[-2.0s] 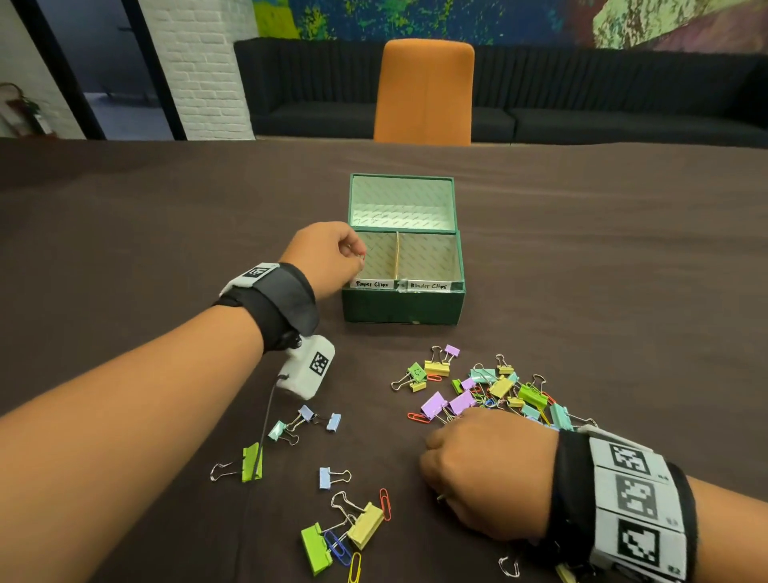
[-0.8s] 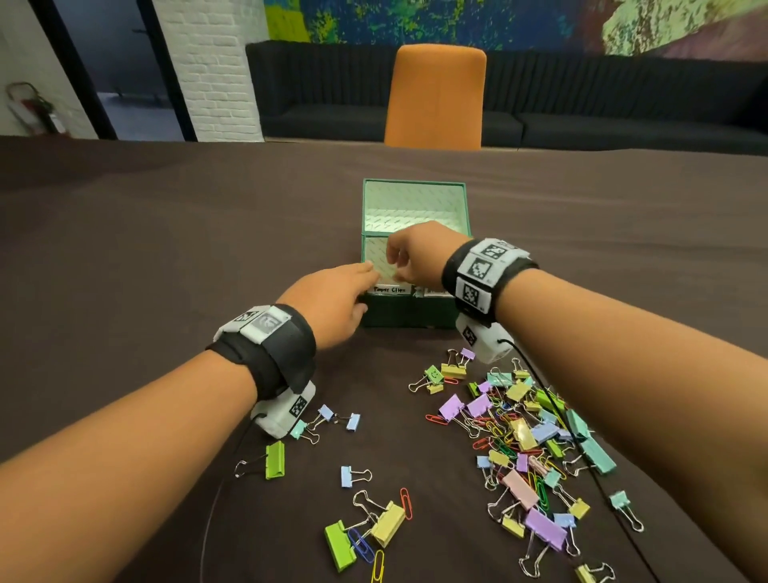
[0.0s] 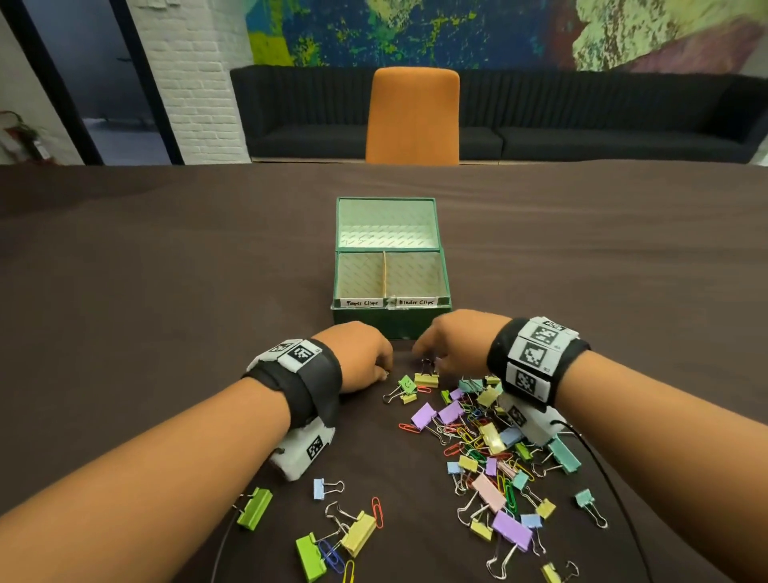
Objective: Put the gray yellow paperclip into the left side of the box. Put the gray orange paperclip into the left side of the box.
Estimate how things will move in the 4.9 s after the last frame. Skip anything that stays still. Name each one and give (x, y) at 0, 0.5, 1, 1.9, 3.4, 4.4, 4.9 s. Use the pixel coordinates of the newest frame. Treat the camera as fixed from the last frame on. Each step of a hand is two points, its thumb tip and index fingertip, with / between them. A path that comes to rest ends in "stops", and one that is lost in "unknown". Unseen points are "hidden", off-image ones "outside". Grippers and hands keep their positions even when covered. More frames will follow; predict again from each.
left hand: (384, 373)/(387, 371) (358, 267)/(360, 274) (351, 302)/(360, 302) (423, 428)/(426, 413) (417, 432)/(412, 438) (458, 456)/(454, 444) (449, 459)/(481, 446)
right hand: (438, 363)/(410, 353) (452, 366)/(430, 359) (429, 402)/(427, 395) (484, 398)/(492, 411) (453, 439)/(453, 445) (462, 460)/(470, 450) (478, 439)/(484, 443)

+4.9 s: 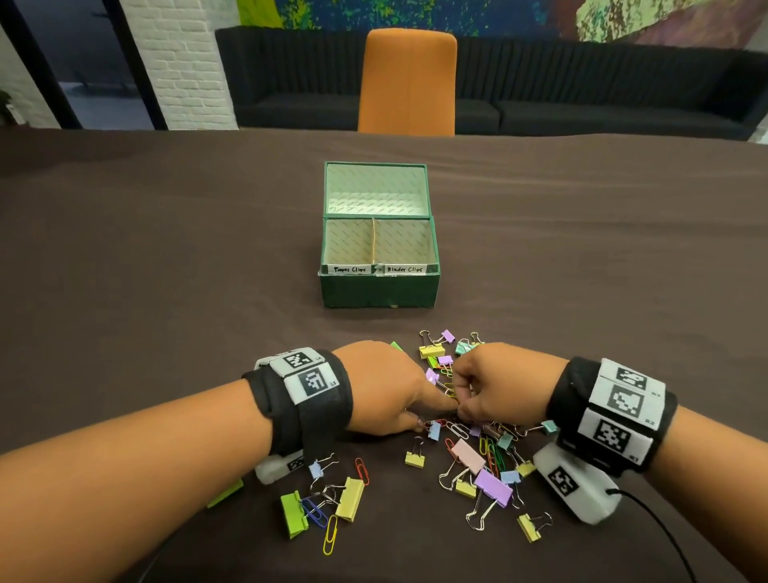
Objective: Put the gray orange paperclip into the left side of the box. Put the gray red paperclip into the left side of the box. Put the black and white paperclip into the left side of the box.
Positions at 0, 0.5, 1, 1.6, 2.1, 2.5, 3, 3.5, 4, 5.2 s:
left hand: (432, 418)/(464, 407) (429, 422)/(444, 417) (372, 340)/(363, 336) (344, 251)/(358, 244) (454, 416)/(467, 401) (462, 428)/(475, 412) (439, 411)/(440, 416) (440, 406)/(446, 396) (440, 419)/(434, 421) (349, 263)/(363, 249)
right hand: (461, 399)/(467, 404) (466, 344)/(461, 355) (375, 237)/(372, 250) (440, 271)/(416, 271) (505, 421)/(498, 412) (486, 445)/(486, 421) (519, 394)/(511, 390) (498, 457)/(465, 443) (494, 434)/(501, 434) (376, 289)/(372, 288)

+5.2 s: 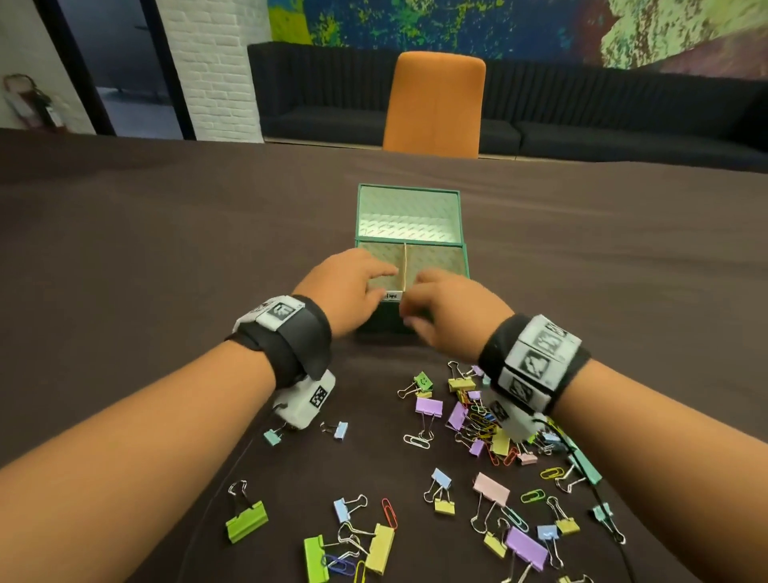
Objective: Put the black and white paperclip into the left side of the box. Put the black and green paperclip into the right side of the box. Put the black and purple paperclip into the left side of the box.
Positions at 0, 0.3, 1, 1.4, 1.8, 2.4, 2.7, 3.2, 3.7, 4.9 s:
red paperclip: (389, 513) (389, 513) (389, 513) (389, 512) (409, 519) outside outside outside hidden hidden
yellow paperclip: (360, 572) (360, 572) (360, 572) (360, 572) (360, 572) outside outside hidden hidden hidden
blue paperclip: (341, 565) (341, 565) (341, 565) (341, 565) (341, 565) (327, 580) outside outside (358, 320) hidden
purple binder clip: (428, 406) (433, 411) (440, 381) stops
left hand: (380, 290)/(394, 275) (414, 447)/(417, 429) (398, 429)/(413, 434) (354, 550)/(349, 519) (317, 563)/(330, 541) outside/(321, 571) outside/(309, 581) outside (348, 326)/(346, 322) (454, 488)/(469, 461)
right hand: (408, 320)/(404, 318) (438, 427)/(443, 408) (476, 443)/(467, 428) (409, 515)/(368, 501) (421, 519)/(424, 521) (369, 579)/outside outside outside (399, 297)/(393, 295) (525, 511)/(524, 495)

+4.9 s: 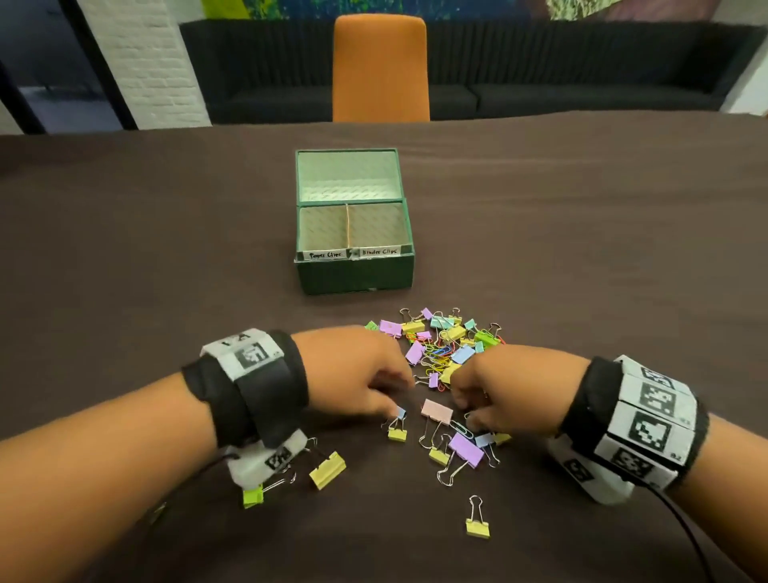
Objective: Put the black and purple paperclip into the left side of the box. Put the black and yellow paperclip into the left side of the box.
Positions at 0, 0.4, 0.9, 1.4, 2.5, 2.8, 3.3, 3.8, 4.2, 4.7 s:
yellow binder clip: (450, 374) (450, 374) (450, 374) (450, 374) (417, 381) hidden hidden hidden hidden (374, 370)
large pink binder clip: (437, 411) (437, 411) (393, 447) hidden (348, 461) stops
large purple binder clip: (466, 450) (466, 450) (466, 450) (464, 453) (377, 435) stops
left hand: (399, 411)/(414, 389) (371, 417)/(374, 398) (391, 445)/(390, 438) (459, 476)/(486, 434) (408, 356)/(415, 361) (442, 413)/(450, 403) (458, 393)/(477, 393) (414, 404)/(423, 401) (384, 394)/(397, 391) (326, 213)/(337, 215)
right hand: (465, 423)/(465, 410) (463, 421)/(444, 425) (459, 424)/(446, 422) (480, 385)/(480, 388) (517, 374)/(500, 378) (517, 372)/(501, 376) (512, 373)/(503, 381) (424, 272)/(412, 268) (326, 231)/(319, 228) (383, 226)/(369, 228)

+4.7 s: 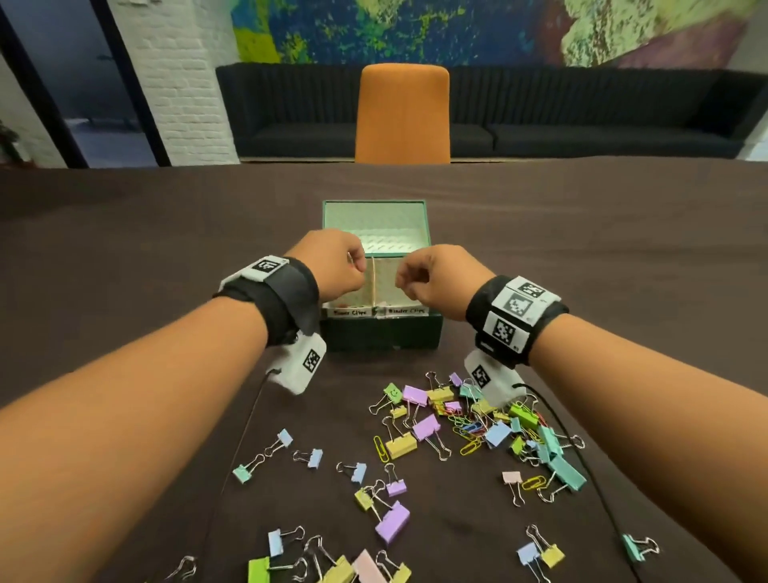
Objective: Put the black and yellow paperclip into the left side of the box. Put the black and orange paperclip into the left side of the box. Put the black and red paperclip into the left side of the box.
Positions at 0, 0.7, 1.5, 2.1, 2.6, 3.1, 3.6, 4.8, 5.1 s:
small green binder clip: (392, 393) (391, 397) (386, 300) hidden hidden hidden hidden hidden hidden
yellow binder clip: (401, 446) (401, 446) (401, 446) (401, 446) (387, 388) hidden hidden hidden hidden
small yellow binder clip: (398, 411) (398, 411) (398, 411) (377, 415) (355, 365) hidden hidden hidden hidden
left hand: (354, 271)/(364, 273) (403, 409)/(392, 392) (378, 299)/(386, 276) (380, 429)/(385, 417) (349, 360)/(363, 365) (388, 297)/(395, 271) (374, 453)/(383, 427) (289, 472)/(287, 484) (385, 451)/(399, 441)
right hand: (413, 287)/(398, 289) (412, 413)/(412, 398) (423, 335)/(422, 328) (412, 440)/(397, 431) (396, 389)/(389, 387) (428, 294)/(425, 285) (467, 428)/(462, 416) (496, 396)/(480, 406) (465, 452)/(456, 428)

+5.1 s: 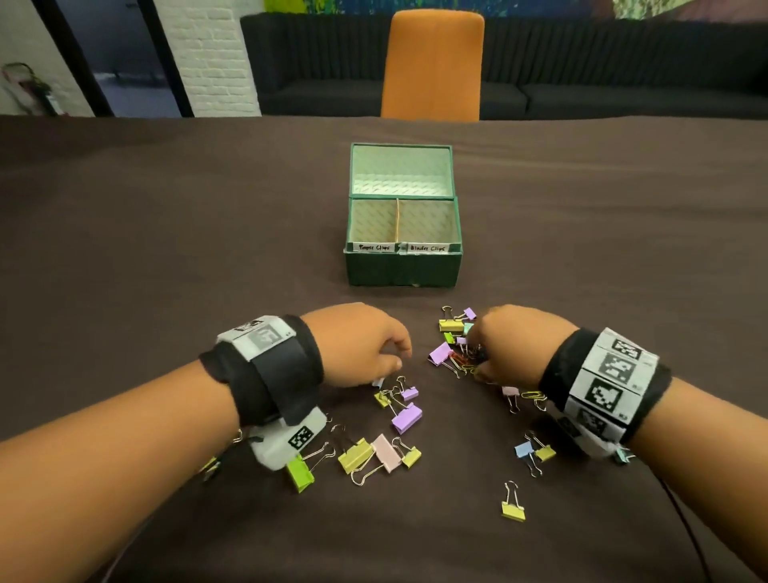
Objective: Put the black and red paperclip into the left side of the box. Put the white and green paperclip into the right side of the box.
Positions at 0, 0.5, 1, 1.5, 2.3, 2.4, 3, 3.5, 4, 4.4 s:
green paperclip: hidden hidden (472, 355) (472, 355) (472, 355) (472, 355) (470, 359) (493, 338) hidden hidden
left hand: (402, 358)/(415, 354) (433, 328)/(429, 321) (409, 332)/(403, 333) (410, 351)/(408, 342) (363, 230)/(364, 244) (365, 214)/(371, 222) (446, 327)/(452, 315) (470, 345)/(457, 338) (378, 233)/(382, 235) (365, 227)/(376, 217)
right hand: (474, 369)/(467, 351) (480, 367)/(483, 345) (483, 369)/(488, 362) (484, 335)/(500, 335) (396, 210)/(388, 207) (414, 212)/(405, 213) (479, 353)/(483, 350) (507, 334)/(510, 342) (425, 230)/(428, 237) (391, 220)/(387, 216)

